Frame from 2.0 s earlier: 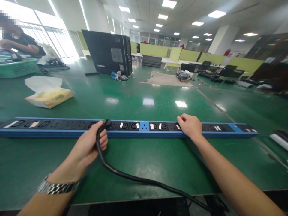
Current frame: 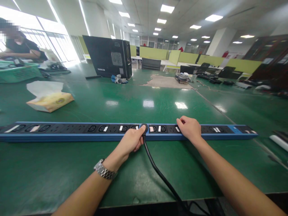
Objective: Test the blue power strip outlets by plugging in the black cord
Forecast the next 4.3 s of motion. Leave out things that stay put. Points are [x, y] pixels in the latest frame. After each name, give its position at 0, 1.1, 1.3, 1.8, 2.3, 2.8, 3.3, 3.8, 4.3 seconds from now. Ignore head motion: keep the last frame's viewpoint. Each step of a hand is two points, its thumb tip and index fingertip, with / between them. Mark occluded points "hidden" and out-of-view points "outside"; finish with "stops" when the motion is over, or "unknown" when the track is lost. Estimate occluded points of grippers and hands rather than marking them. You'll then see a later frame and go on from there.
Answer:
black power cord with plug: [156, 169] [278, 166] [278, 171] [283, 178] outside [283, 179] [277, 177] [259, 180] [241, 173]
left hand: [145, 124]/[141, 142] [140, 123]/[138, 125] stops
right hand: [179, 119]/[180, 124] [231, 111]/[233, 116] [232, 118]/[238, 123] [230, 125]/[235, 128] [241, 116]/[243, 120] [225, 123]/[230, 127] [225, 119]/[231, 123] [203, 123]/[208, 127] [194, 121]/[200, 124]

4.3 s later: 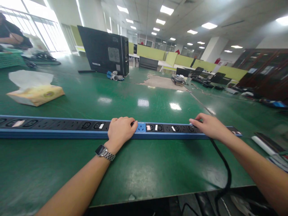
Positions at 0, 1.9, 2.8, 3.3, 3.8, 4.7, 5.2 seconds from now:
black power cord with plug: [228, 169] [189, 138] [153, 169] [127, 164] [116, 174] [152, 170] [169, 164]
left hand: [137, 122]/[134, 125] [180, 93]/[182, 104] [145, 126]/[142, 138] [108, 111]/[107, 122] [111, 123]/[105, 135] [144, 125]/[139, 139] [171, 121]/[170, 134]
right hand: [189, 121]/[194, 125] [175, 115]/[177, 121] [174, 117]/[176, 123] [174, 117]/[176, 122] [173, 117]/[176, 123] [173, 117]/[175, 123] [166, 114]/[166, 120]

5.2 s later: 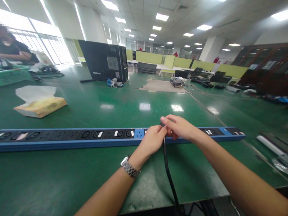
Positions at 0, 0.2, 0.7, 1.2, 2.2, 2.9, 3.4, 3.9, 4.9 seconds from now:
black power cord with plug: [167, 169] [179, 168] [184, 168] [229, 161] [234, 173] [259, 169] [258, 171] [257, 174] [267, 172]
left hand: [168, 125]/[168, 138] [161, 127]/[160, 134] [144, 131]/[141, 128] stops
right hand: [163, 118]/[164, 124] [167, 124]/[166, 127] [165, 130]/[165, 131] [191, 114]/[190, 114] [200, 127]/[201, 129] [223, 125]/[221, 128] [221, 126]/[218, 127] [220, 126]/[219, 128] [227, 127]/[225, 128]

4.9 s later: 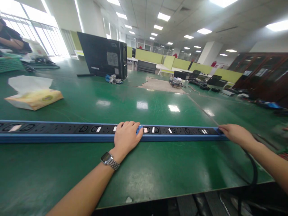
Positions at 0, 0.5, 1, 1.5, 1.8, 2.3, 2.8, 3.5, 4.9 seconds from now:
black power cord with plug: [255, 171] [254, 173] [237, 172] [232, 173] [204, 173] [198, 174] [174, 155] [137, 176] [136, 177]
left hand: [142, 128]/[140, 126] [142, 128]/[140, 126] [142, 128]/[140, 127] [143, 128]/[140, 127] [142, 128]/[140, 127] [146, 131]/[145, 130] [158, 107]/[162, 122] [145, 133]/[143, 149] [139, 127]/[136, 143]
right hand: [221, 129]/[219, 129] [216, 128]/[214, 129] [206, 124]/[206, 126] [196, 124]/[198, 126] [167, 123]/[168, 126] [164, 125]/[165, 126] unknown

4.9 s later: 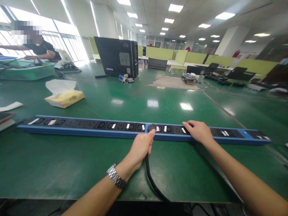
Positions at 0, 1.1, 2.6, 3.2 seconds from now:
black power cord with plug: [148, 172] [156, 169] [119, 175] [116, 180]
left hand: [151, 124]/[148, 139] [149, 123]/[151, 138] [118, 121]/[116, 135] [117, 120]/[113, 135]

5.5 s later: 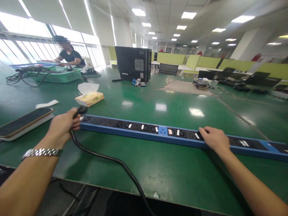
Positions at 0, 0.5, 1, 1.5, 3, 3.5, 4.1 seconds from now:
black power cord with plug: hidden [130, 169] [136, 169] [162, 169] [206, 171] [268, 189] [267, 189]
right hand: [200, 128]/[201, 133] [200, 128]/[201, 133] [201, 127]/[201, 133] [200, 126]/[201, 132] [188, 128]/[191, 131] [232, 132]/[231, 135] [238, 128]/[238, 131]

